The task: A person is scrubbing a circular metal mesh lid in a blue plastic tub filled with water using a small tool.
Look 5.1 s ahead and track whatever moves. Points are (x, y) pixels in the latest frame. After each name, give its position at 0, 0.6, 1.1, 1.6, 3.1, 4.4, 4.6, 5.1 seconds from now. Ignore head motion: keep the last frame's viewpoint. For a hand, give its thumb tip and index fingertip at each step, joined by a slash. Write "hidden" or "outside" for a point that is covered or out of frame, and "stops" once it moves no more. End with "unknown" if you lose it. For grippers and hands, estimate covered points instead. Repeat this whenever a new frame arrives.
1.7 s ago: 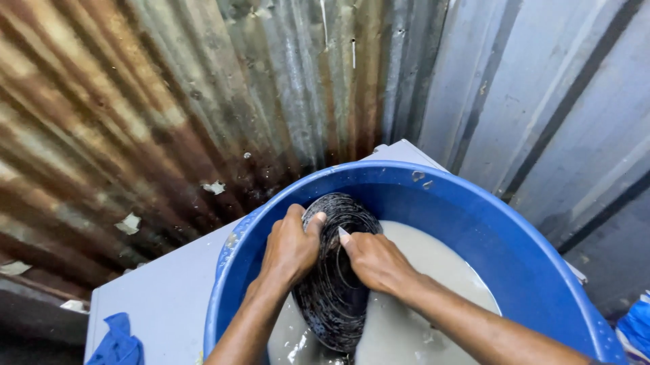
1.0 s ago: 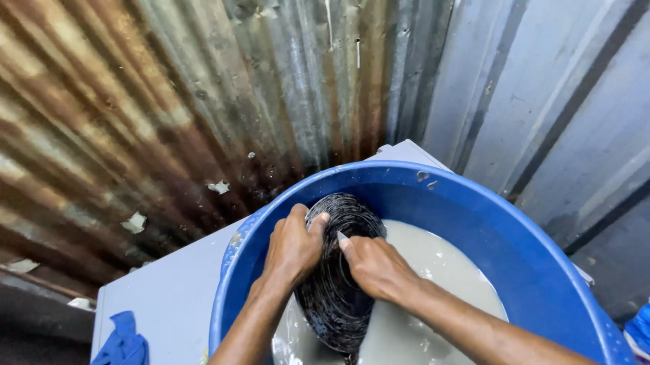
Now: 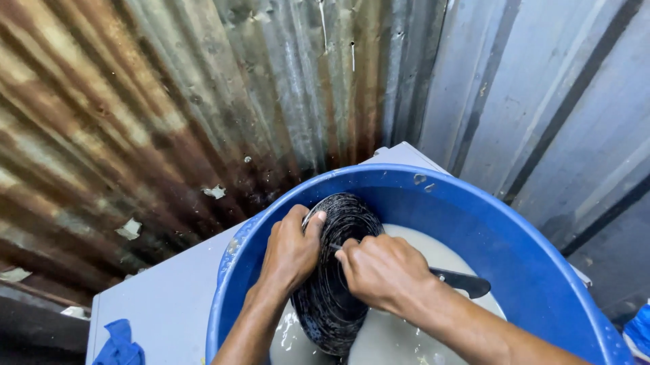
round black scratched metal lid: (332, 275) (332, 275) (342, 300) (337, 280) (348, 294) (348, 283) (343, 282) (338, 281)
black-handled knife: (416, 269) (407, 275) (397, 288) (386, 225) (399, 254) (352, 249) (349, 251) (406, 258)
left hand: (320, 212)/(314, 231) (323, 215)/(315, 230) (335, 279)/(306, 251) (329, 245)/(314, 229) (325, 236)/(316, 229) (332, 225)/(327, 229) (348, 238)/(337, 230) (314, 220)/(314, 223)
right hand: (338, 251)/(359, 260) (334, 261)/(351, 265) (364, 276)/(364, 280) (385, 243)/(386, 234) (389, 267)/(407, 266) (352, 237)/(366, 250) (348, 231)/(358, 244) (409, 256)/(402, 263)

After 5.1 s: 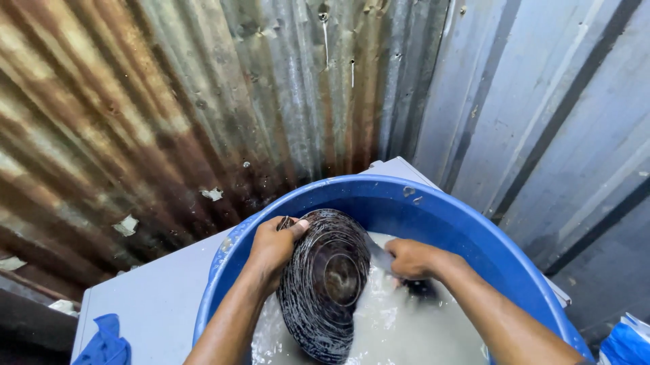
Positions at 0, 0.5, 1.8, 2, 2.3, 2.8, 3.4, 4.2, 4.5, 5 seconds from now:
black-handled knife: (394, 266) (356, 257) (329, 269) (337, 262) (370, 311) (388, 289) (382, 301) (389, 292) (330, 256) (346, 244)
left hand: (306, 223)/(306, 226) (313, 227)/(304, 228) (314, 229)/(304, 227) (313, 229)/(305, 228) (315, 229)/(306, 227) (317, 226)/(305, 225) (321, 226)/(305, 223) (309, 206)/(307, 227) (305, 207)/(308, 223) (316, 213)/(313, 218)
right hand: (397, 263)/(390, 270) (368, 271)/(368, 284) (329, 283)/(344, 295) (336, 264)/(344, 287) (331, 260)/(338, 293) (348, 242)/(360, 275) (335, 246)/(343, 281) (348, 235)/(361, 272) (329, 249)/(335, 278) (342, 244)/(356, 265)

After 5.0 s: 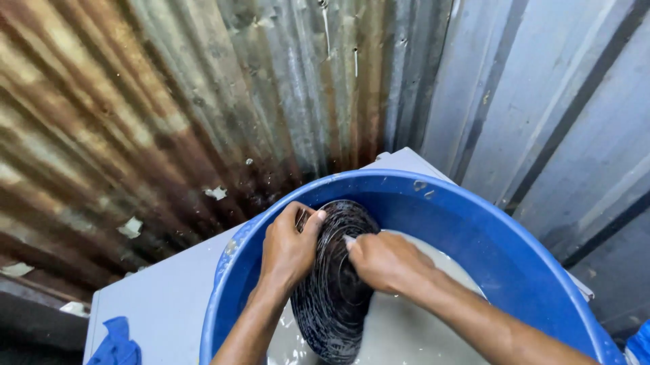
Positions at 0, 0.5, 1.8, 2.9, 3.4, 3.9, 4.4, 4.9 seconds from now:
black-handled knife: (352, 243) (430, 258) (412, 267) (344, 235) (341, 242) (347, 230) (348, 229) (354, 227)
right hand: (349, 244)/(363, 264) (364, 243)/(375, 261) (341, 251)/(367, 271) (341, 241)/(358, 252) (341, 244)/(354, 255) (345, 235)/(359, 250) (345, 235)/(356, 257) (356, 227)/(376, 251)

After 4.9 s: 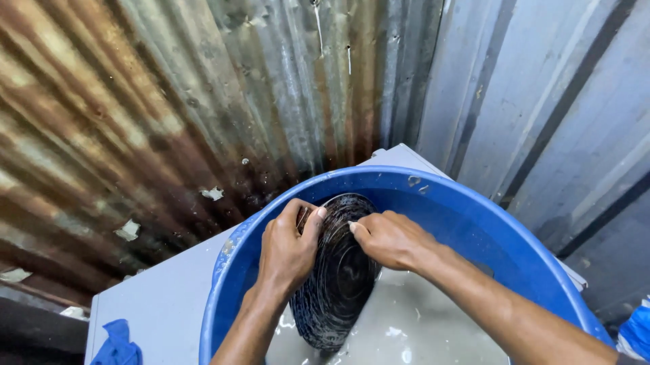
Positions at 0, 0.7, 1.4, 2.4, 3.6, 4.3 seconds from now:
round black scratched metal lid: (334, 272) (333, 273) (323, 274) (322, 273) (345, 297) (330, 302)
black-handled knife: (352, 224) (371, 252) (388, 279) (392, 277) (443, 311) (438, 323)
left hand: (320, 208)/(320, 221) (318, 210)/(317, 221) (310, 207)/(309, 219) (312, 208)/(309, 214) (337, 268)/(308, 237) (321, 315)/(294, 286)
right hand: (354, 224)/(375, 248) (346, 227)/(364, 249) (330, 265)/(343, 267) (325, 265)/(342, 264) (428, 300)/(428, 306) (400, 306)/(409, 316)

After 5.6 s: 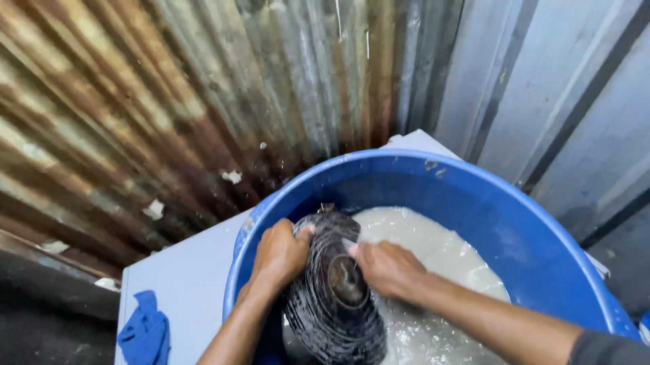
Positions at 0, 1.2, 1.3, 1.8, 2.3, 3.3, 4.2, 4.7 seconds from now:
black-handled knife: (351, 246) (342, 292) (343, 291) (341, 296) (339, 292) (399, 275) (392, 288) (390, 292)
left hand: (310, 225)/(294, 239) (313, 219)/(297, 233) (314, 223)/(298, 235) (321, 222)/(305, 233) (319, 221)/(304, 233) (331, 220)/(320, 220) (341, 229)/(328, 219) (338, 227)/(326, 218)
right hand: (351, 246)/(368, 274) (339, 298)/(357, 312) (344, 300)/(363, 311) (341, 302)/(359, 315) (337, 298)/(355, 315) (339, 300)/(360, 295) (332, 312)/(352, 304) (329, 321)/(351, 312)

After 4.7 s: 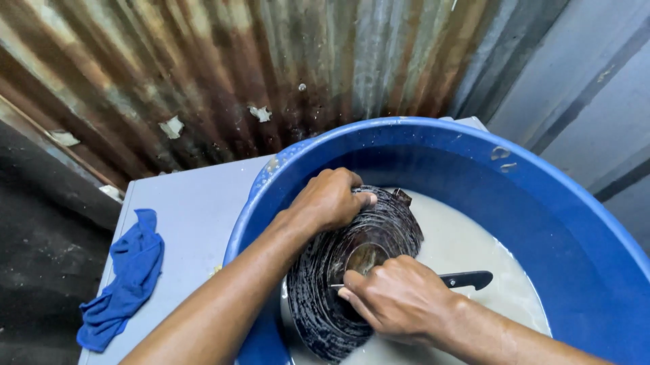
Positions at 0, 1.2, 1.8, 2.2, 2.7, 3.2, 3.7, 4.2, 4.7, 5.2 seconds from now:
round black scratched metal lid: (347, 269) (350, 266) (371, 236) (373, 232) (381, 234) (383, 234) (379, 228) (379, 229) (380, 237) (371, 231)
black-handled knife: (414, 282) (417, 278) (449, 258) (457, 250) (399, 189) (490, 217) (482, 222) (481, 223) (466, 254) (453, 254)
left hand: (375, 197)/(360, 184) (383, 200)/(347, 200) (363, 242)/(335, 230) (356, 238)/(339, 229) (374, 186)/(371, 163) (381, 184)/(378, 182) (388, 169)/(382, 183) (387, 176)/(384, 182) (378, 172)/(364, 185) (376, 159)/(354, 179)
right hand: (340, 293)/(364, 291) (340, 283)/(365, 283) (394, 249)/(396, 245) (402, 243)/(395, 225) (408, 206)/(402, 206) (431, 188)/(424, 207) (397, 199)/(419, 221) (399, 201)/(407, 215) (432, 231)/(432, 226) (379, 238)/(403, 248)

